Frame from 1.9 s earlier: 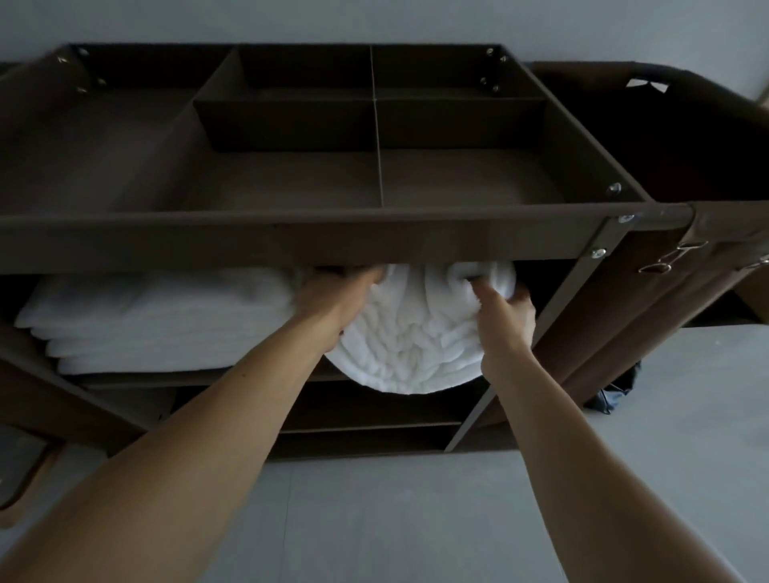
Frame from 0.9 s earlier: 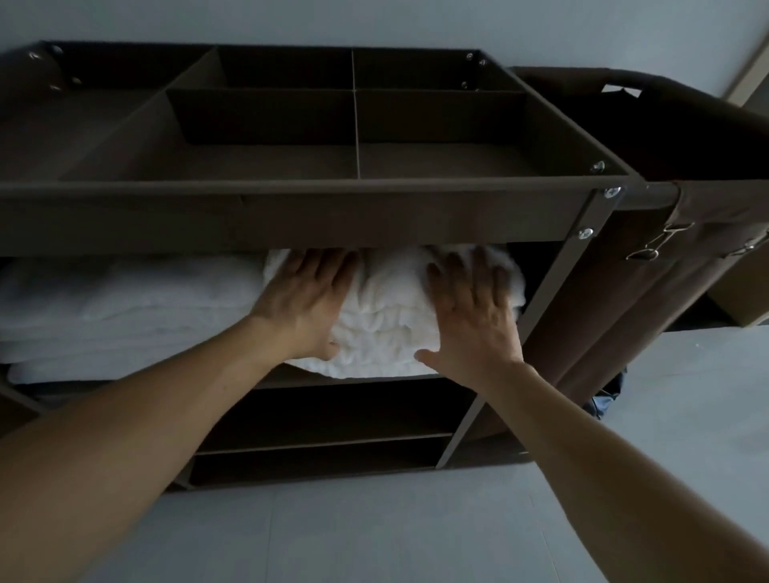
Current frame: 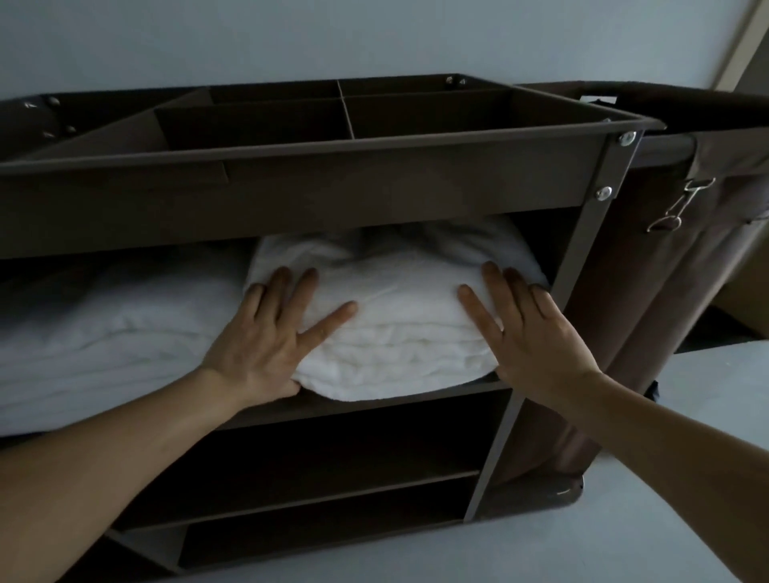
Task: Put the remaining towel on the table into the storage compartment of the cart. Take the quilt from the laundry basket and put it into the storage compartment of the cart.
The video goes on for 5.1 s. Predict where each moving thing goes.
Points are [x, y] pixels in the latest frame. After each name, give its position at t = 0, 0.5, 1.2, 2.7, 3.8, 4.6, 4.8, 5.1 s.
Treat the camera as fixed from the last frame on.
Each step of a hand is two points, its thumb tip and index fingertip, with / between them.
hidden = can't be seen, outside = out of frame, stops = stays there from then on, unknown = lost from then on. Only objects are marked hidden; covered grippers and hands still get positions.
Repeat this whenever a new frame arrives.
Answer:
stack of folded white towels: [396, 315] [398, 312] [392, 319] [245, 348] stops
left hand: [283, 392]/[339, 295] [315, 403]/[304, 330] [366, 305]/[308, 253] unknown
right hand: [500, 344]/[472, 280] [496, 351]/[484, 278] [427, 277]/[444, 242] unknown

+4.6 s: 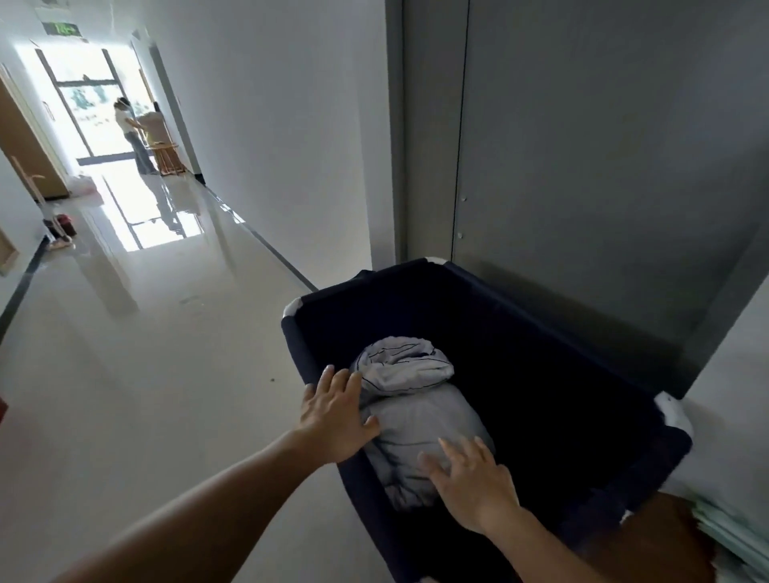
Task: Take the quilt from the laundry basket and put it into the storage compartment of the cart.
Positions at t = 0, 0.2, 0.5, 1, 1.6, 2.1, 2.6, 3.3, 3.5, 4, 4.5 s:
white quilt with dark piping: [415, 415] [415, 415] [415, 415] [415, 415] [415, 415] [417, 390] [417, 357] [375, 283] [368, 291] [589, 527] outside
left hand: [379, 411]/[358, 362] [393, 372]/[377, 325] [405, 340]/[397, 305] [414, 366]/[418, 334] [408, 371]/[399, 335] [414, 386]/[404, 375] [416, 360]/[408, 360] [439, 289]/[435, 287] [456, 268]/[453, 263] [718, 334]/[671, 306] outside
right hand: [423, 454]/[441, 433] [410, 402]/[412, 393] [434, 363]/[450, 364] [423, 366]/[443, 377] [430, 406]/[451, 416] [443, 435]/[485, 472] [436, 421]/[444, 424] [481, 364]/[510, 384] [503, 362]/[547, 387] outside outside

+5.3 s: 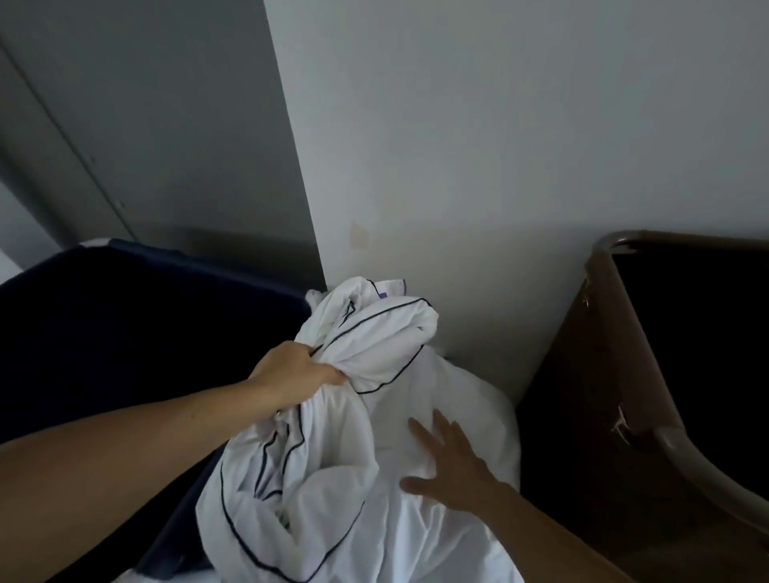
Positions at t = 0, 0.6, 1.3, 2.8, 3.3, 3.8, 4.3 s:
white quilt with dark piping: [367, 439] [389, 458] [431, 479] [398, 475] [405, 478] [418, 493] [413, 496]
left hand: [349, 379]/[328, 376] [396, 400]/[373, 390] [499, 531]/[514, 512] [348, 401]/[345, 390] [434, 466]/[429, 400] [456, 488]/[452, 435] [394, 428]/[355, 378]
right hand: [399, 484]/[413, 415] [438, 434]/[434, 429] [486, 424]/[530, 413] [455, 446]/[506, 465] [440, 429]/[490, 397] [465, 463]/[502, 442] [477, 472]/[543, 503]

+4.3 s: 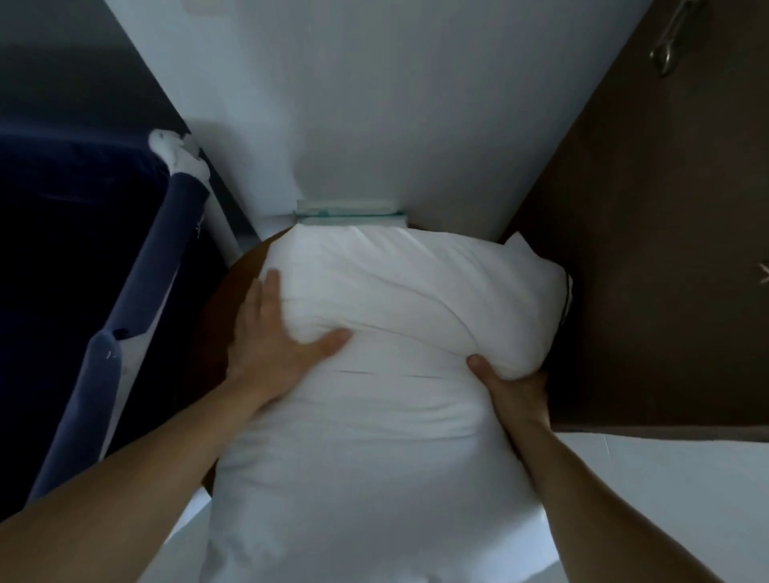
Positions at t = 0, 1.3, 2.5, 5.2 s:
white quilt with dark piping: [390, 403] outside outside outside
left hand: [348, 330]/[273, 266] outside unknown
right hand: [470, 355]/[539, 361] outside outside outside

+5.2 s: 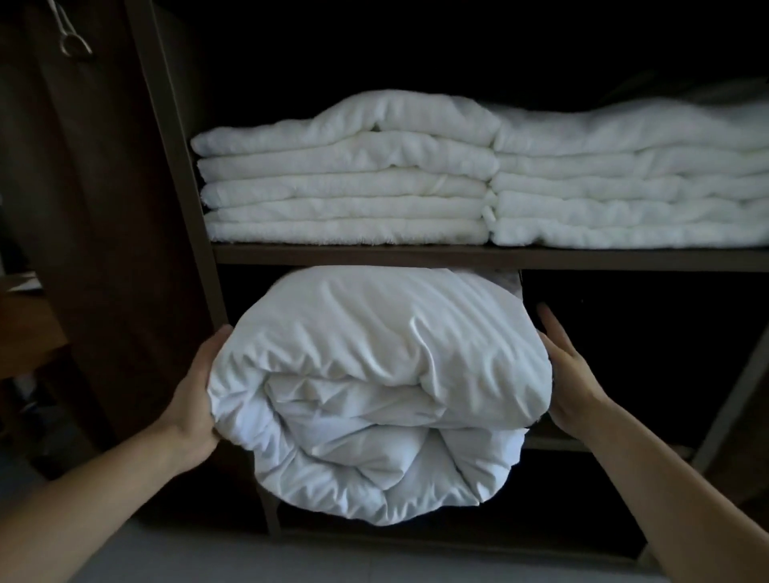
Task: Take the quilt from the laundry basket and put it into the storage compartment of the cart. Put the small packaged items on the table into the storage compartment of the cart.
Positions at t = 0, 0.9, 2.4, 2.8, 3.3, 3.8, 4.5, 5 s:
white quilt with dark piping: [382, 391] [369, 351] [362, 354] stops
left hand: [192, 336]/[236, 332] [322, 369]/[325, 303] outside unknown
right hand: [531, 333]/[545, 294] [423, 364]/[439, 298] unknown

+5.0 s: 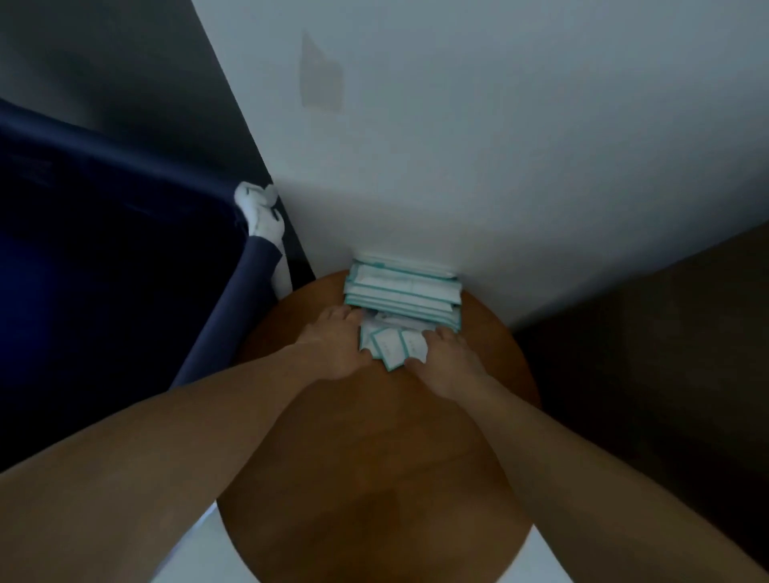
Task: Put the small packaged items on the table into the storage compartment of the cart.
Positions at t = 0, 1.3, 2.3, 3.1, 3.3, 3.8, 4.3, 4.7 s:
small white and teal packet: [389, 349] [358, 385] [367, 373] hidden hidden hidden hidden outside
small white and teal packet: [416, 345] [416, 345] [434, 386] hidden hidden hidden hidden outside
left hand: [372, 350]/[362, 312] [344, 380]/[349, 373] [364, 354]/[357, 345] unknown
right hand: [406, 358]/[424, 333] [378, 376]/[366, 366] [438, 395]/[441, 406] unknown

